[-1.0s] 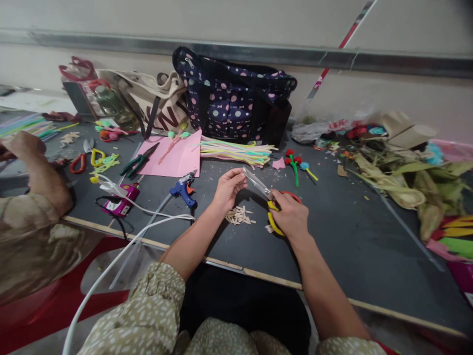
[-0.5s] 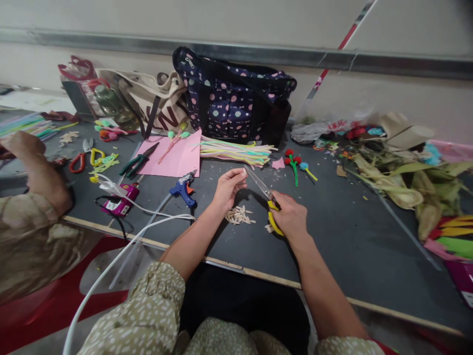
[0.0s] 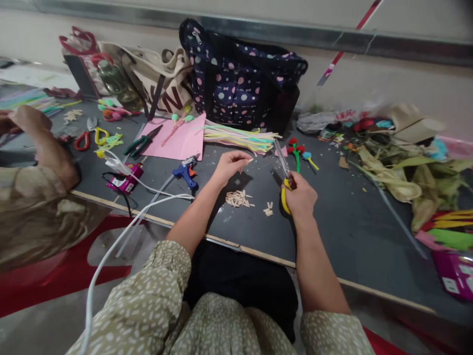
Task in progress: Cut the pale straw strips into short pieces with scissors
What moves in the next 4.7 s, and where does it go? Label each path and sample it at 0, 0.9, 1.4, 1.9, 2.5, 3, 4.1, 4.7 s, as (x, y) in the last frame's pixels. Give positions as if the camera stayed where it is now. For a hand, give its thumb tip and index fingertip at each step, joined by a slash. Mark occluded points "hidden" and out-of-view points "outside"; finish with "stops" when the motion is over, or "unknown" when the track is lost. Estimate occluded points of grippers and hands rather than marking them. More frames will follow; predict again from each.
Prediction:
yellow and red handled scissors: (286, 177) (291, 174) (291, 174) (270, 180) (266, 181) (266, 181) (266, 184) (269, 182)
short pale straw strip: hidden (270, 207) (273, 195) (241, 152) stops
left hand: (251, 162)/(252, 160) (267, 204)/(272, 207) (274, 197)/(273, 196) (245, 154)/(242, 150) stops
right hand: (285, 184)/(286, 175) (289, 181)/(291, 172) (289, 181)/(291, 171) (273, 188)/(271, 176) (270, 188)/(267, 177) (271, 186)/(267, 177) (270, 189)/(265, 182) (271, 189)/(269, 178)

